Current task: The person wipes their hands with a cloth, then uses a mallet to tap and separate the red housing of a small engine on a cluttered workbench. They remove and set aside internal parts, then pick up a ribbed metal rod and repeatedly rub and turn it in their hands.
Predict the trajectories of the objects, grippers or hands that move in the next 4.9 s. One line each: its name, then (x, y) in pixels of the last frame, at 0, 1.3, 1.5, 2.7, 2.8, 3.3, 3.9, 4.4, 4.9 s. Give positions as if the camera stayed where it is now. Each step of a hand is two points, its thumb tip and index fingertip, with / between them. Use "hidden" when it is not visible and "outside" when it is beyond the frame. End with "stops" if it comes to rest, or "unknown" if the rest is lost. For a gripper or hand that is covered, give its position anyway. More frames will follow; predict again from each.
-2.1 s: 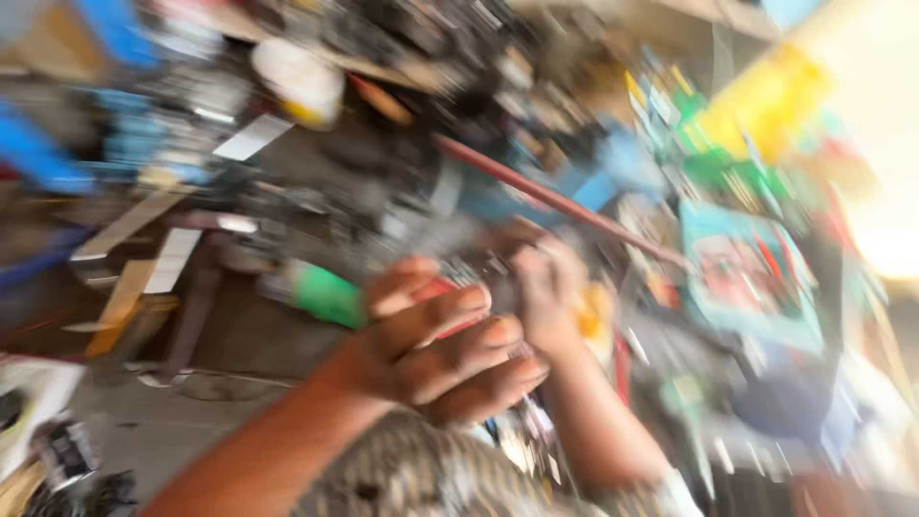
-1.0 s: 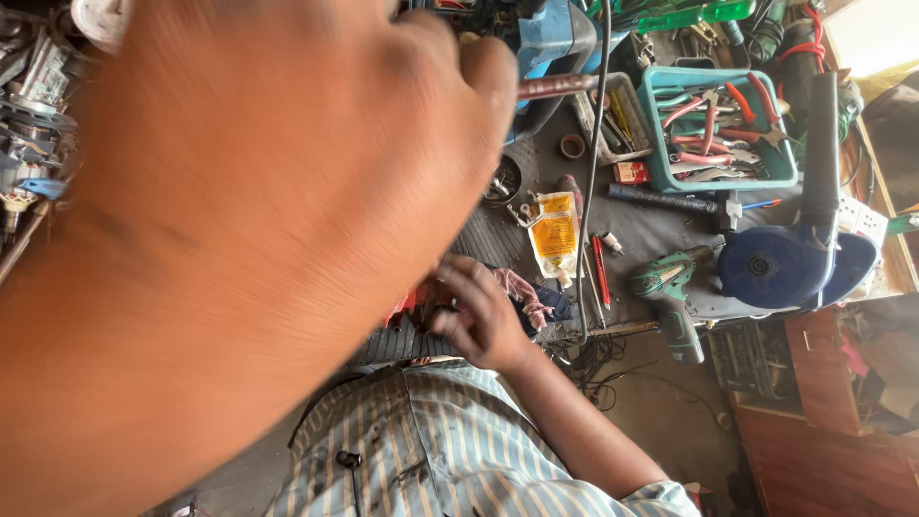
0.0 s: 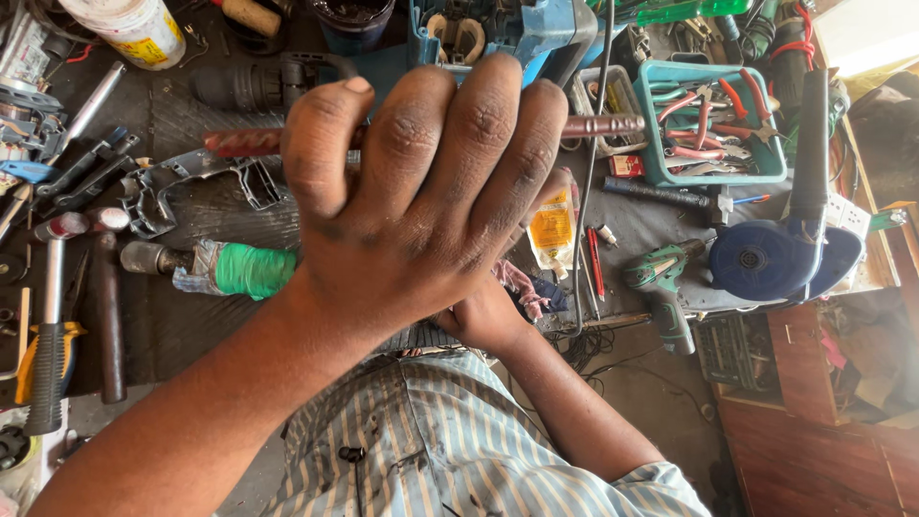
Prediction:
red ribbed T-handle wrench: (424, 135) (423, 214) (423, 239) (439, 160) (449, 153) (485, 265) (477, 138) (559, 365) outside
left hand: (520, 154)/(512, 98) (518, 304)/(499, 160) (372, 35)/(438, 204) (570, 202)/(522, 79) (586, 229)/(557, 119) (505, 196)/(489, 190) (533, 121)/outside (570, 312)/(581, 270) outside
right hand: (429, 319)/(423, 277) (399, 324)/(432, 236) (385, 345)/(422, 229) (401, 343)/(407, 252) (404, 345)/(408, 260) (390, 337)/(382, 284) (377, 338)/(421, 269) (339, 353)/(379, 282) (326, 327)/(367, 278)

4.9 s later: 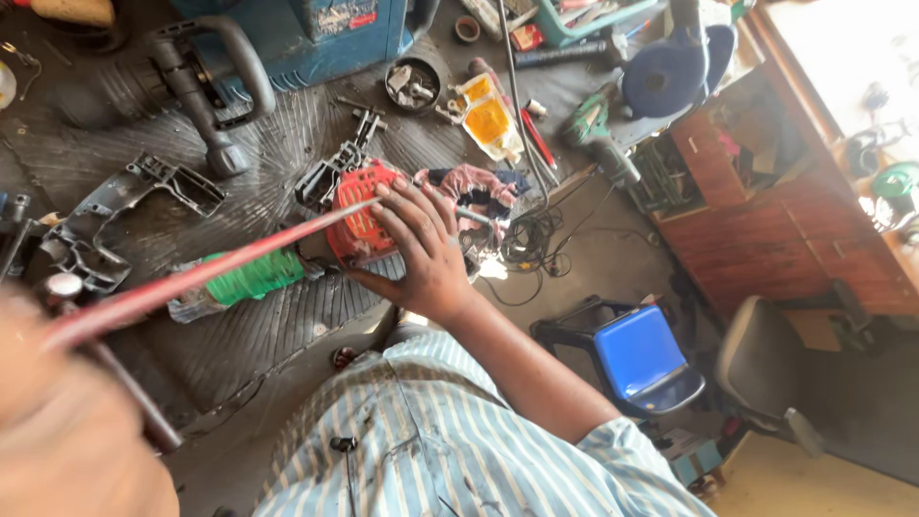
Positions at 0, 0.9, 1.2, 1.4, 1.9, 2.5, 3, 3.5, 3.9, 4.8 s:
red ribbed T-handle wrench: (179, 280) (91, 364) (260, 283) (359, 226) (436, 166) (440, 106) (472, 181) (384, 163) (355, 142) (428, 113)
left hand: (112, 282)/(75, 310) (165, 381)/(167, 262) (276, 235)/(239, 145) (391, 178)/(342, 111) (557, 92)/(473, 149) (412, 130)/(420, 110) (440, 115)/(415, 90) (433, 170)/(429, 125) (407, 191)/(382, 149) (475, 203)/(435, 158)
right hand: (351, 274)/(375, 206) (355, 264)/(381, 207) (357, 265)/(382, 207) (362, 263)/(383, 208) (356, 272)/(377, 218) (403, 268)/(396, 214) (372, 197)/(339, 206) (375, 247)/(351, 238) (387, 240)/(353, 171) (388, 234)/(380, 226)

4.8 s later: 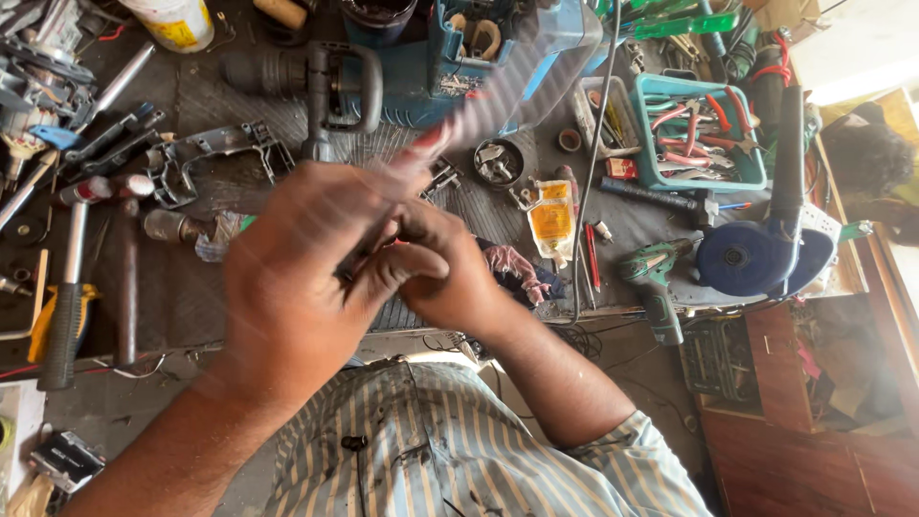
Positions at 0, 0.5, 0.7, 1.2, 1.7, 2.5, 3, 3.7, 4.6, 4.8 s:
red ribbed T-handle wrench: (424, 148) (457, 156) (422, 176) (447, 189) (430, 204) (451, 231) (437, 247) (437, 218) (410, 236) (406, 222)
left hand: (436, 250)/(412, 189) (412, 239)/(410, 173) (405, 237)/(394, 156) (399, 248)/(403, 168) (384, 243)/(391, 164) (403, 272)/(399, 187) (412, 284)/(418, 192) (405, 275)/(409, 177) (392, 270)/(395, 184) (398, 276)/(390, 184)
right hand: (379, 259)/(372, 246) (402, 268)/(395, 266) (361, 256)/(371, 216) (387, 270)/(381, 231) (388, 276)/(383, 240) (364, 285)/(378, 240) (389, 261)/(393, 233) (374, 284)/(383, 229) (371, 294)/(373, 258) (366, 287)/(376, 246)

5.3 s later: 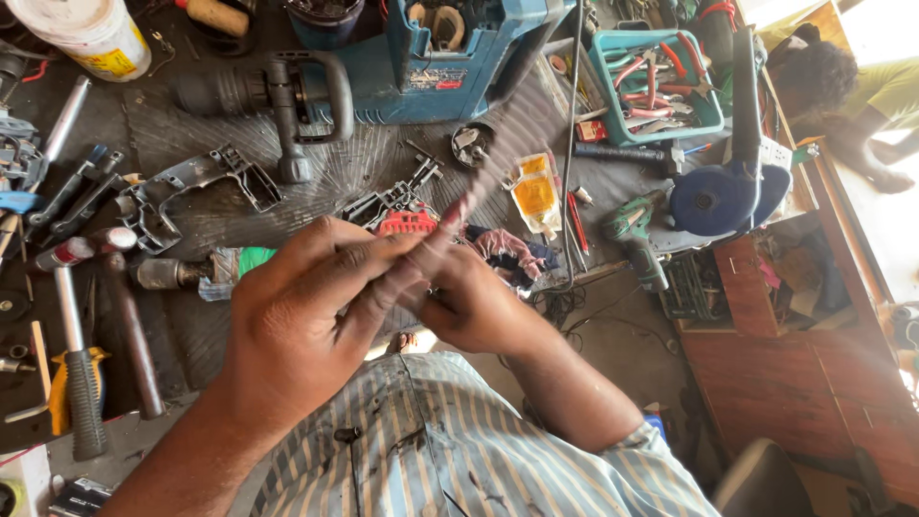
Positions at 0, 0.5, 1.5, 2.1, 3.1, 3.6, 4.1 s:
red ribbed T-handle wrench: (448, 225) (449, 240) (437, 270) (432, 270) (440, 264) (428, 252) (431, 253)
left hand: (421, 275)/(429, 218) (419, 285)/(442, 243) (429, 310)/(443, 267) (429, 294)/(431, 240) (448, 292)/(439, 238) (439, 288)/(436, 234) (419, 282)/(429, 250)
right hand: (406, 300)/(389, 272) (401, 310)/(393, 262) (385, 308)/(383, 272) (393, 310)/(390, 277) (401, 296)/(395, 265) (400, 298)/(397, 252) (404, 289)/(407, 286)

